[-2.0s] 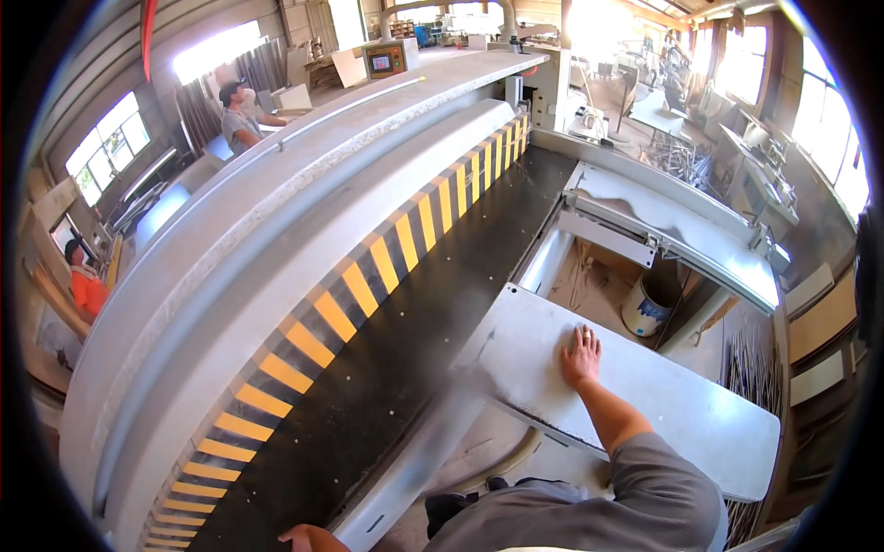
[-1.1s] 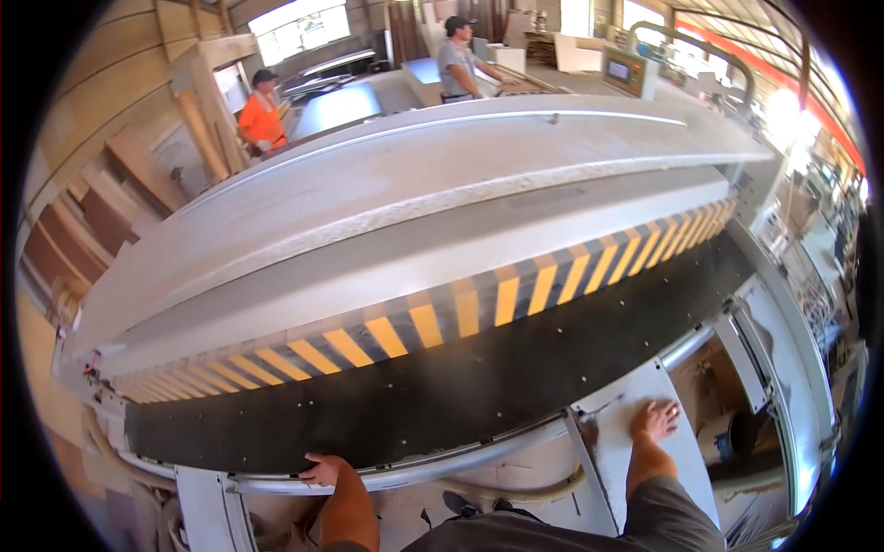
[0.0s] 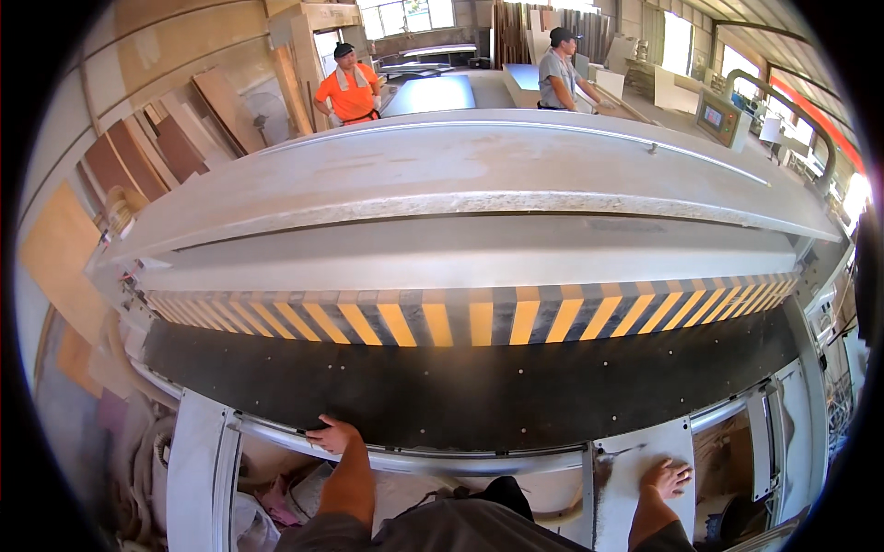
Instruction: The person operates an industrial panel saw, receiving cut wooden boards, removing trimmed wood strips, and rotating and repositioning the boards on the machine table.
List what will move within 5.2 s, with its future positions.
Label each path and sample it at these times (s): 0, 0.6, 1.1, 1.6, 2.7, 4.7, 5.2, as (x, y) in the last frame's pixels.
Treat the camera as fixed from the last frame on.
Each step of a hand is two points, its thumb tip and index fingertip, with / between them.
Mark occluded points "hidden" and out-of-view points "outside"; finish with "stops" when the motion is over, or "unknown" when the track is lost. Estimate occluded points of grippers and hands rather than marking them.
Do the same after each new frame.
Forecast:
left hand: (322, 414)/(307, 432) outside outside (468, 453)/(496, 450) unknown

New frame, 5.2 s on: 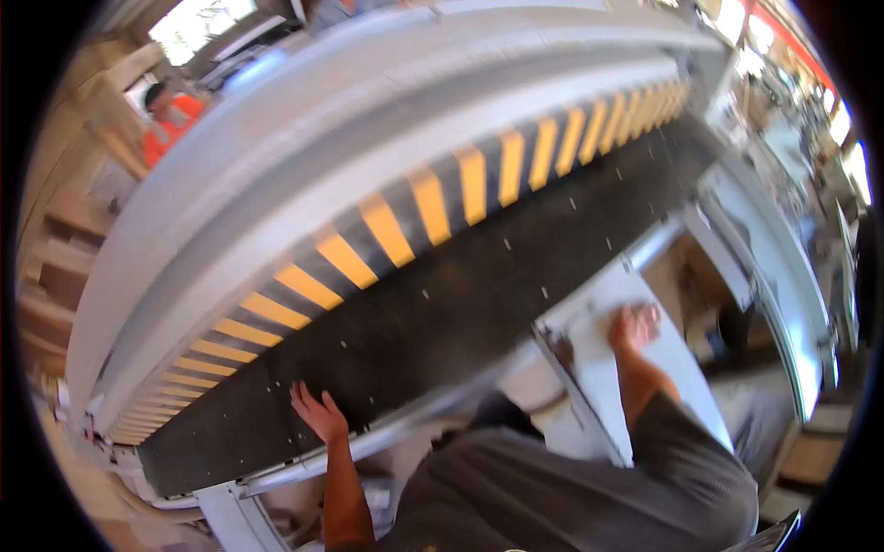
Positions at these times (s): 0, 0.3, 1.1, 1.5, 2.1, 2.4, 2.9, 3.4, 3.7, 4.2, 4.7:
large dark TRX-printed plywood board: hidden (442, 243) (442, 243) (522, 263) (463, 327) (488, 349) (564, 370) (567, 426) (596, 441) (615, 447) (603, 468)
long thin wood strip: hidden (445, 259) (602, 310) (551, 310) (603, 432) stops
left hand: (325, 392)/(302, 381) (399, 343)/(386, 318) (408, 426)/(408, 417) (394, 414)/(376, 386) (397, 525)/(372, 502) (388, 532)/(384, 515) outside outside outside outside outside
right hand: (627, 310)/(648, 304) (632, 306)/(656, 302) (634, 313)/(655, 309) (539, 410)/(541, 398) (531, 435)/(527, 438) (541, 458)/(537, 458) (584, 492)/(574, 491) (601, 547)/(594, 538) (620, 548)/(610, 545) outside outside

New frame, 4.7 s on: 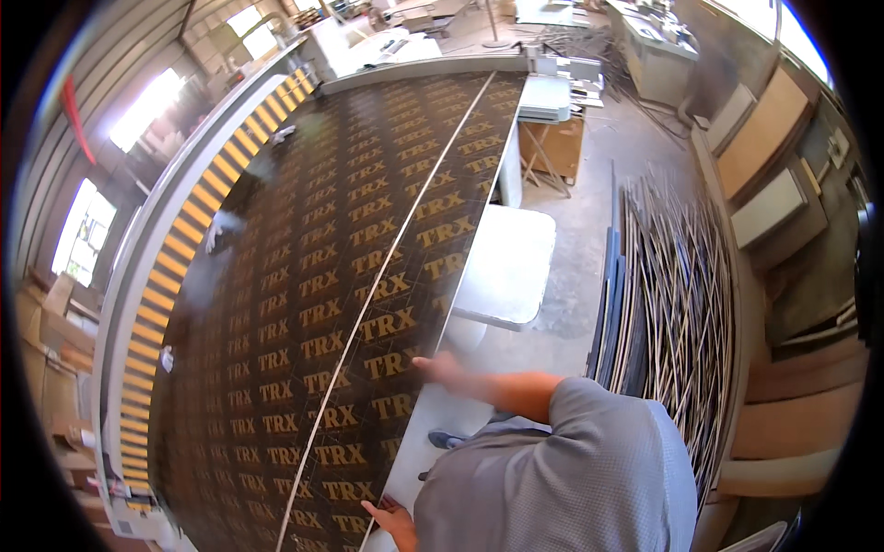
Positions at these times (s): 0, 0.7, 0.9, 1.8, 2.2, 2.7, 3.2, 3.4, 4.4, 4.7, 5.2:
large dark TRX-printed plywood board: (318, 283) (265, 343) (255, 358) (256, 349) (256, 349) (256, 349) (315, 272) (330, 261) (324, 301) (292, 326) (267, 379)
long thin wood strip: (370, 297) (370, 297) (366, 387) (409, 409) (383, 431) (295, 281) (719, 88) (803, 181) hidden hidden hidden
left hand: (366, 498)/(368, 495) (350, 462)/(347, 460) (319, 415)/(302, 412) (334, 500)/(327, 505) (272, 541)/(259, 544) (127, 492)/(93, 471) (357, 412)/(342, 395) (355, 414)/(342, 399) (317, 516)/(307, 516) outside (364, 524)/(367, 518)
right hand: (416, 357)/(425, 365) (436, 350)/(436, 357) (438, 352)/(444, 359) (395, 321)/(395, 309) (393, 342)/(380, 326) (502, 333)/(526, 319) (729, 454)/(722, 457) (760, 464)/(762, 463) (447, 327)/(449, 336) (441, 333)/(440, 335) (446, 325)/(447, 328)

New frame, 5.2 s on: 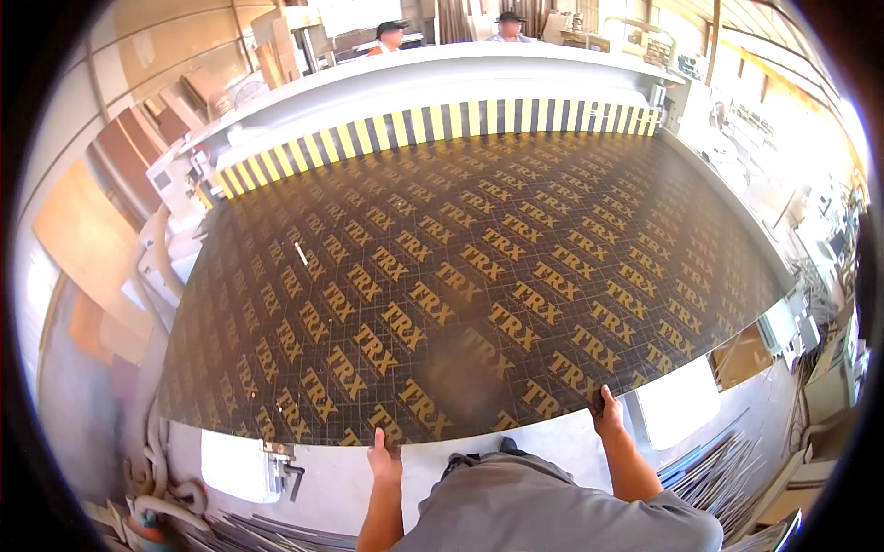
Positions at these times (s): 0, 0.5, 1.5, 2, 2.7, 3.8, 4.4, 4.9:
large dark TRX-printed plywood board: (449, 262) (402, 286) (487, 270) (487, 270) (536, 268) (469, 312) (408, 330) (399, 313)
small pale wood fragment: (301, 254) (301, 254) (315, 254) (538, 359) hidden hidden hidden hidden
left hand: (379, 430)/(383, 427) (392, 440)/(403, 447) (340, 272)/(325, 260) (363, 472)/(344, 459) (357, 414)/(358, 415) (381, 406)/(386, 405) (399, 422)/(407, 427) (344, 409)/(339, 402)
right hand: (601, 387)/(596, 389) (611, 393)/(606, 402) (544, 386)/(559, 358) (519, 383)/(534, 354) (542, 430)/(537, 429) (592, 372)/(585, 373) (595, 391)/(601, 372) (643, 350)/(646, 341)

